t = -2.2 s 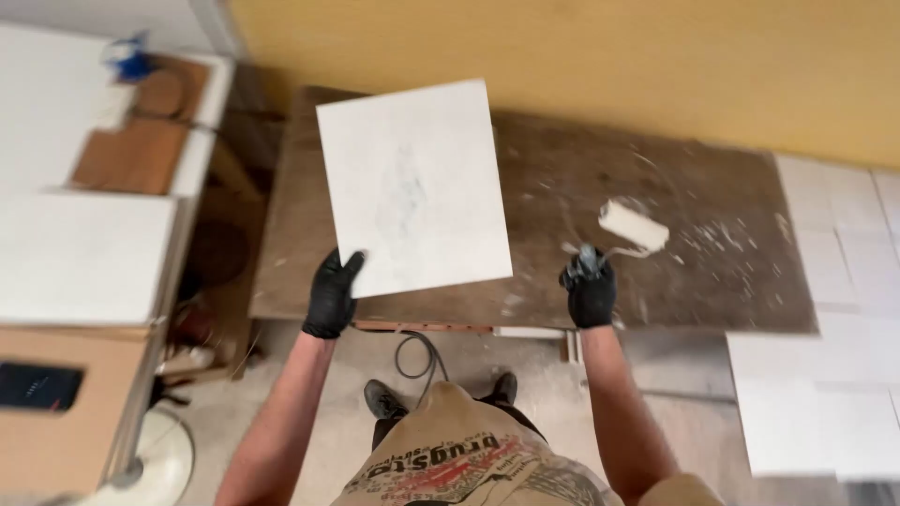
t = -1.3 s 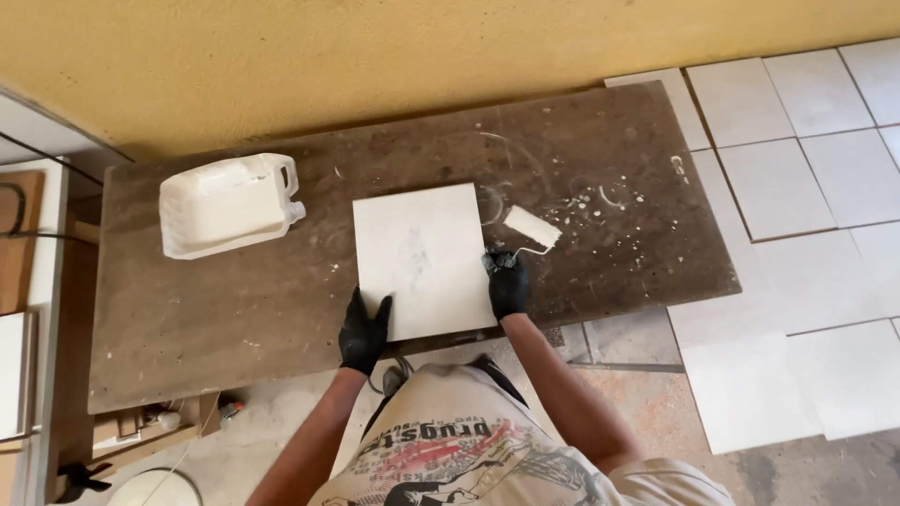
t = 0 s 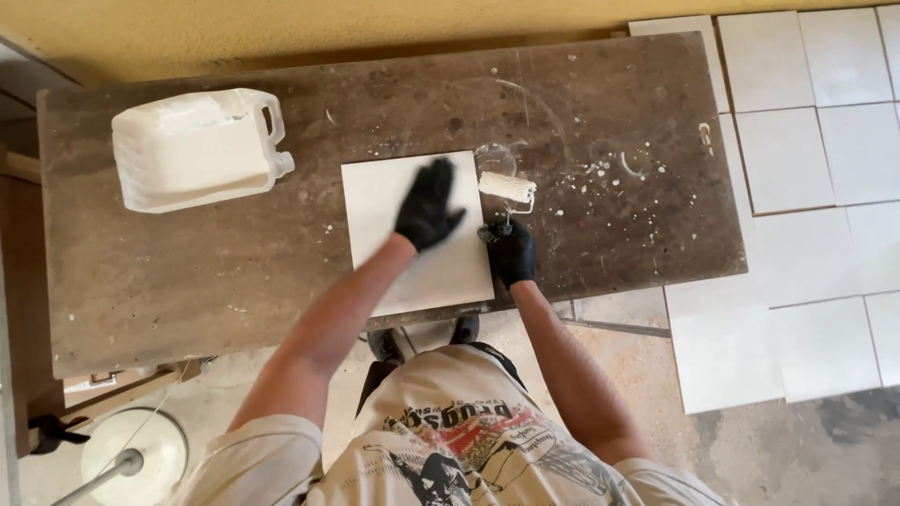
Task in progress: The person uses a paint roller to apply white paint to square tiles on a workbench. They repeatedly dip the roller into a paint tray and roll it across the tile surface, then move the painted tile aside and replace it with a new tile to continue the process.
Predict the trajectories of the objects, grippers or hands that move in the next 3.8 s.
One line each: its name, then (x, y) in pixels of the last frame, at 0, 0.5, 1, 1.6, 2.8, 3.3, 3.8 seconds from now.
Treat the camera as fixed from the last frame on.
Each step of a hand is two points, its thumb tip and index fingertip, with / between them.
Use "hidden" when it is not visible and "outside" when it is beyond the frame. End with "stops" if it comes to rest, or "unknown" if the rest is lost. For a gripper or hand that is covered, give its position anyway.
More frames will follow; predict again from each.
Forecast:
small paint roller: (508, 190) (505, 187) (506, 187) (506, 186) (233, 141) (179, 118) (184, 120)
left hand: (465, 212)/(454, 169) (421, 233)/(408, 186) (483, 260)/(485, 217) (424, 207)/(395, 163) (164, 219)/(92, 199) (174, 198)/(111, 175) (174, 198)/(115, 174)
right hand: (478, 229)/(491, 220) (479, 224)/(490, 219) (486, 228)/(494, 220) (478, 231)/(492, 221) (294, 185)/(290, 172) (202, 166)/(197, 136) (205, 167)/(204, 140)

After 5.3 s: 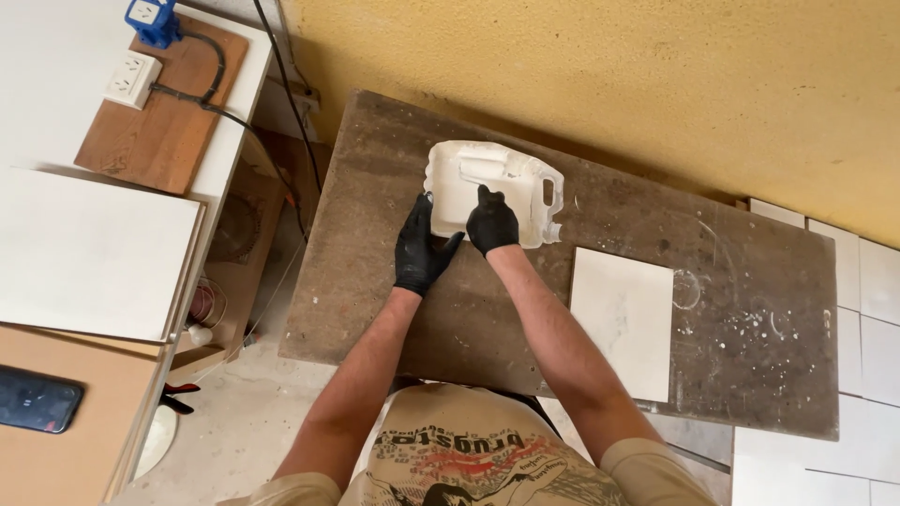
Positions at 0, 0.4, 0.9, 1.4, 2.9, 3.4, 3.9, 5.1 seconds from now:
small paint roller: (482, 170) (480, 172) (488, 171) (576, 215) (598, 305) (591, 306) (592, 279) (627, 275)
left hand: (462, 232)/(429, 195) (462, 233)/(430, 195) (462, 232)/(428, 195) (456, 234)/(421, 201) (575, 390)/(562, 372) (574, 388)/(563, 376) (574, 390)/(557, 383) (587, 387)/(574, 364)
right hand: (482, 211)/(483, 188) (485, 209)/(484, 188) (493, 210)/(493, 190) (585, 271)/(584, 256) (592, 345)/(596, 330) (586, 343)/(591, 328) (590, 315)/(592, 302) (661, 286)/(654, 277)

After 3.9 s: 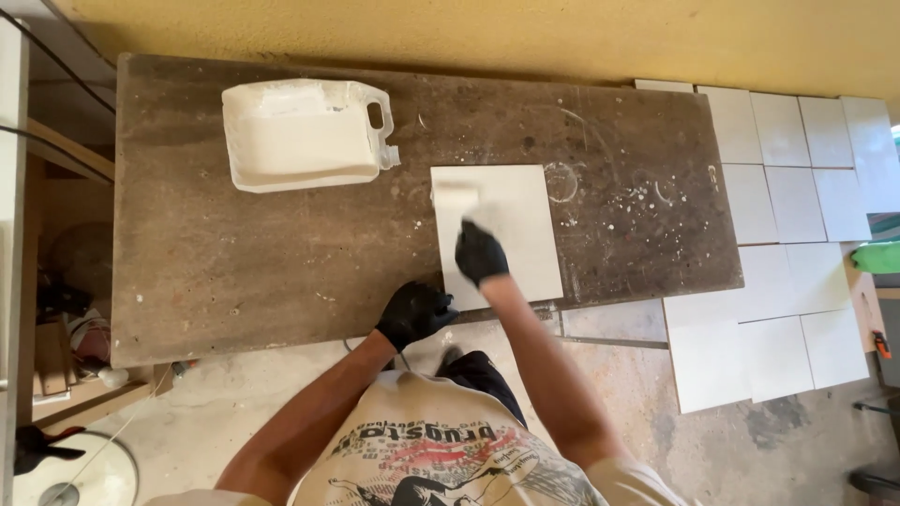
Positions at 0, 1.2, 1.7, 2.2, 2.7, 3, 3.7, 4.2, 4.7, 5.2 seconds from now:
small paint roller: (456, 197) (487, 182) (487, 180) (518, 177) (549, 176) (552, 176) (544, 252) (540, 223) (533, 188) (520, 175)
left hand: (458, 312)/(443, 311) (472, 305)/(454, 287) stops
right hand: (462, 234)/(465, 220) (523, 184)/(517, 178) (522, 183)/(515, 174) (567, 183)/(554, 172) (582, 183)/(574, 175) (591, 180)/(580, 172) (548, 286)/(546, 270) (545, 256)/(543, 251) (535, 221)/(535, 219) (523, 219)/(522, 213)

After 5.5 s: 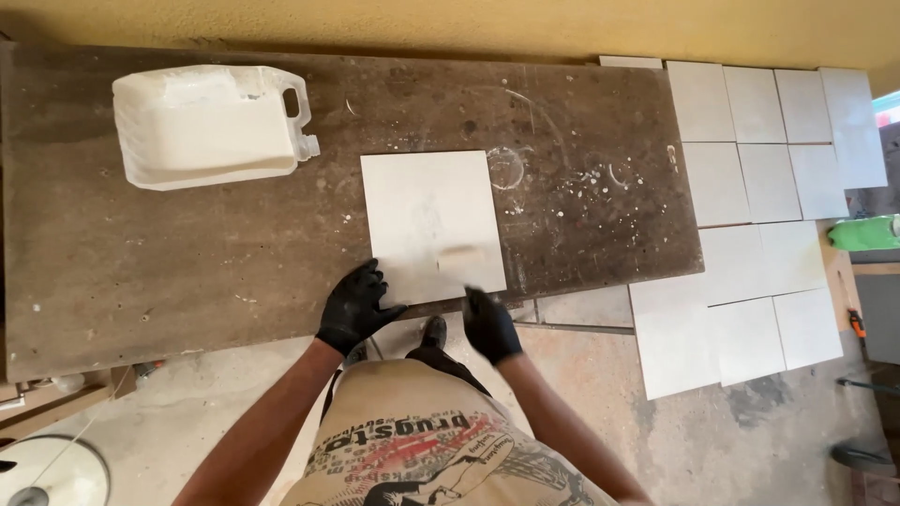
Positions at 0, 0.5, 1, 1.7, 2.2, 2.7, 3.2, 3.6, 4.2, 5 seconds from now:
small paint roller: (460, 261) (445, 268) (437, 276) (405, 204) (391, 217) (410, 223) (392, 162) (498, 191) (491, 269) (462, 281)
right hand: (460, 297)/(463, 292) (448, 306)/(451, 292) (441, 310)/(443, 297) (411, 240)/(410, 233) (396, 250)/(397, 244) (449, 242)/(439, 235) (431, 156)/(422, 145) (536, 195)/(532, 182) (497, 305)/(497, 295) (511, 295)/(503, 282)

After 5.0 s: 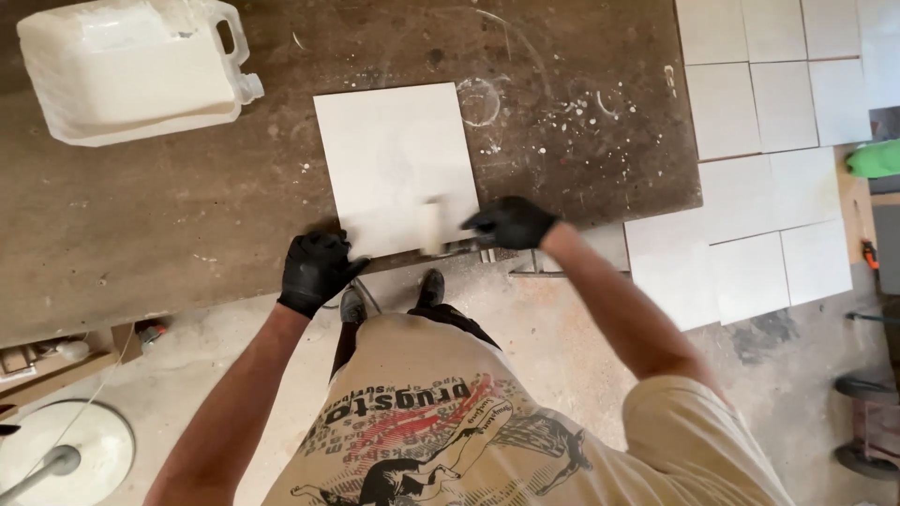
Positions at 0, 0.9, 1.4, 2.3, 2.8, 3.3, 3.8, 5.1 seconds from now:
small paint roller: (432, 228) (448, 227) (498, 219) (393, 232) (433, 229) (371, 147) (377, 129) (366, 179)
left hand: (364, 259)/(346, 247) (363, 257)/(344, 248) (361, 257)/(343, 249) (351, 255)/(346, 248) (353, 257)/(346, 248) (363, 260)/(351, 246) (364, 261)/(355, 246) (349, 247)/(337, 238)
right hand: (484, 240)/(475, 227) (503, 230)/(491, 221) (540, 223)/(528, 212) (450, 236)/(429, 228) (473, 246)/(464, 237) (386, 193)/(384, 180) (389, 175)/(391, 168) (369, 215)/(374, 213)

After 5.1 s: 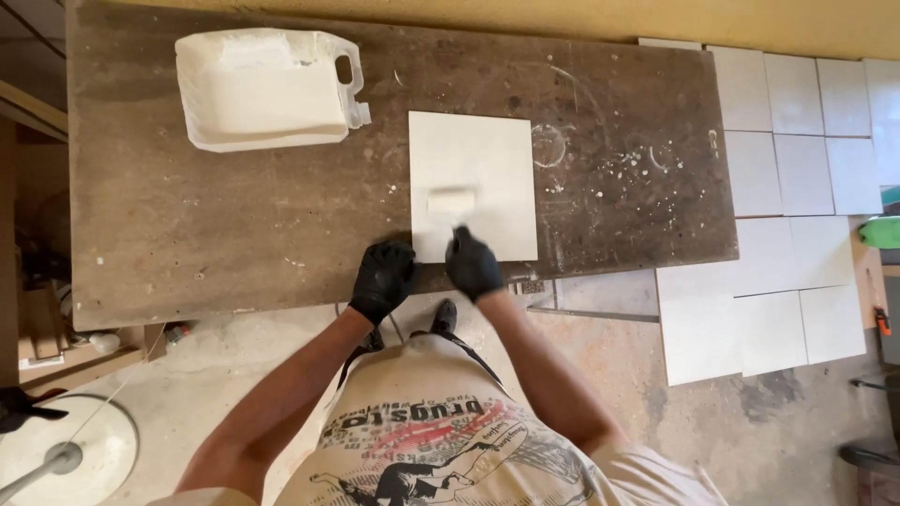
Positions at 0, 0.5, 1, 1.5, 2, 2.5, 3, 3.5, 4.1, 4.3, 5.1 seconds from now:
small paint roller: (451, 202) (435, 183) (428, 204) (424, 131) (432, 212) (428, 248) (420, 226) (425, 115) (448, 247) (446, 167) (430, 148)
left hand: (420, 263)/(410, 254) (415, 260)/(407, 255) (410, 253)/(396, 255) (408, 257)/(394, 255) (380, 264)/(369, 264) (345, 260)/(338, 257) (345, 248)/(336, 250) (348, 247)/(334, 247) (354, 259)/(342, 261) (415, 294)/(402, 288) (435, 280)/(412, 286)
right hand: (451, 236)/(453, 234) (433, 220)/(436, 218) (429, 237)/(432, 233) (424, 165)/(427, 165) (437, 256)/(437, 243) (435, 298)/(432, 284) (425, 275)/(428, 266) (425, 153)/(429, 154) (449, 289)/(452, 279) (454, 209)/(453, 197) (440, 186)/(437, 177)

